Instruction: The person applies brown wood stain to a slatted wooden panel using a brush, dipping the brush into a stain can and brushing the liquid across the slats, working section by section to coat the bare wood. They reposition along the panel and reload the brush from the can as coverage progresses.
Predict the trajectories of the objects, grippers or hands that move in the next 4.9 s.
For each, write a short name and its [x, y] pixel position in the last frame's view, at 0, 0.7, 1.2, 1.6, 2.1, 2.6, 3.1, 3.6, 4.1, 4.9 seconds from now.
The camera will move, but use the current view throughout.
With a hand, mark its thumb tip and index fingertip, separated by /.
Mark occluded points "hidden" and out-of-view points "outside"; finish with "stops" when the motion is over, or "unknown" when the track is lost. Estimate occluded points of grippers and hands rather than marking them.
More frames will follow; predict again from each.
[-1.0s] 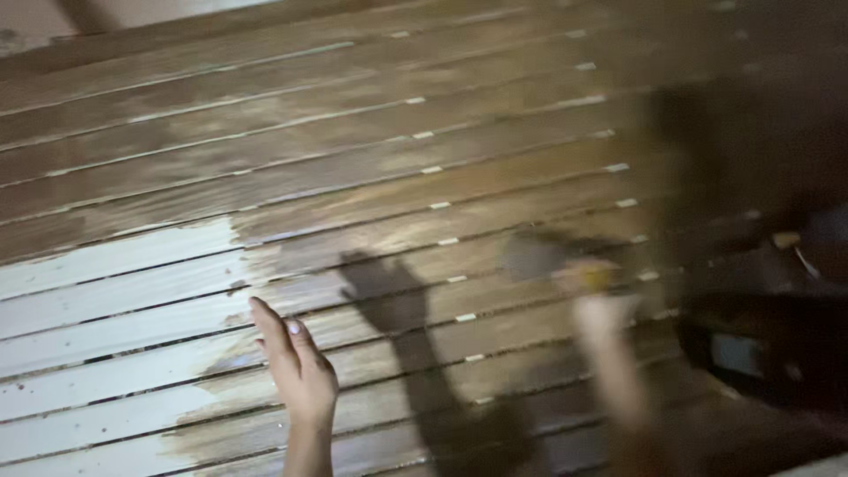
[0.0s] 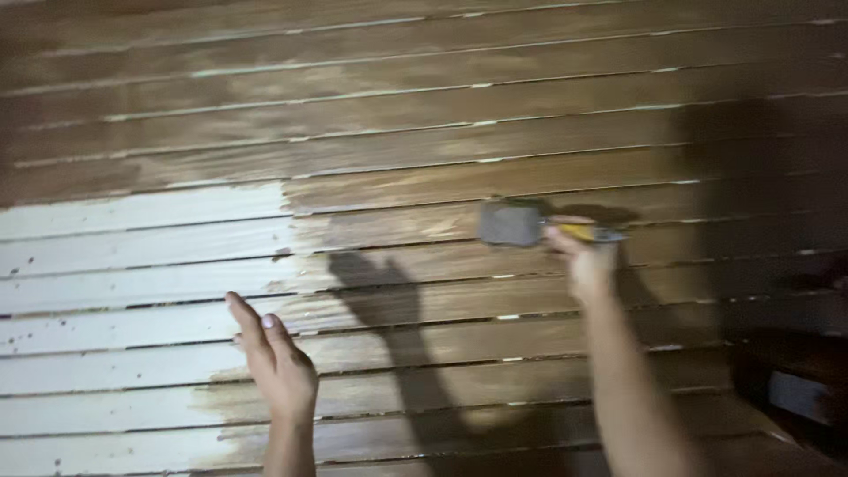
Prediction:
stain-soaked paintbrush with yellow handle: [541, 227] [653, 234] [386, 327] [506, 344] [565, 410] outside outside [744, 427] outside [661, 475]
open can of brown wood stain: [799, 391] [799, 391] [799, 391] [799, 391] [799, 391] [789, 385] [795, 389] [618, 366] [544, 396] [549, 379]
left hand: [268, 316]/[228, 292] [298, 312]/[265, 283] [268, 342]/[246, 307] [380, 347]/[347, 304] [719, 436]/[677, 377] [733, 400]/[682, 358] [756, 417]/[698, 358] [560, 413]/[543, 364] [489, 447]/[481, 404] [504, 420]/[496, 383]
right hand: [543, 229]/[545, 224] [661, 228]/[676, 227] [391, 338]/[371, 347] [499, 356]/[508, 346] [566, 437]/[564, 434] outside outside [703, 421]/[720, 412] outside/[763, 468] [652, 473]/[659, 460]

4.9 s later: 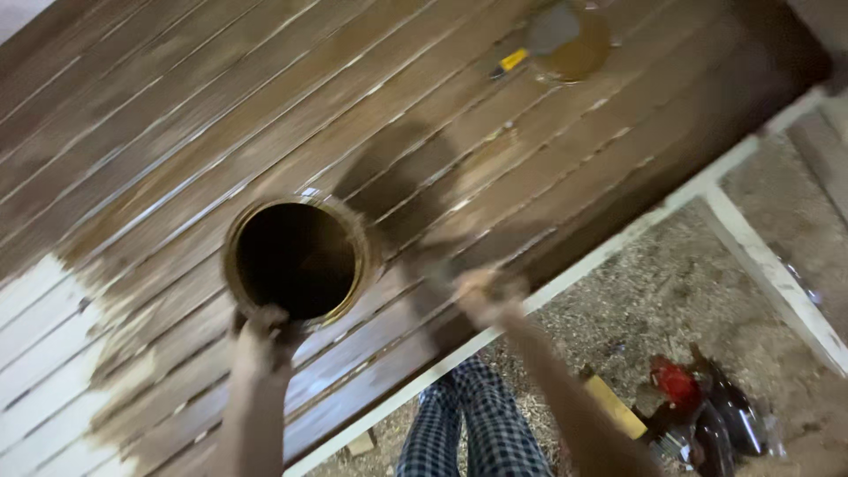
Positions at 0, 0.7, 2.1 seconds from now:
stain-soaked paintbrush with yellow handle: [470, 282] [601, 203] [446, 248]
open can of brown wood stain: [301, 261] [306, 206] [306, 206]
left hand: [281, 309]/[271, 287] [332, 283]/[244, 272] [369, 288]/[363, 279]
right hand: [461, 285]/[467, 273] [601, 207]/[617, 196] [437, 259]/[431, 253]

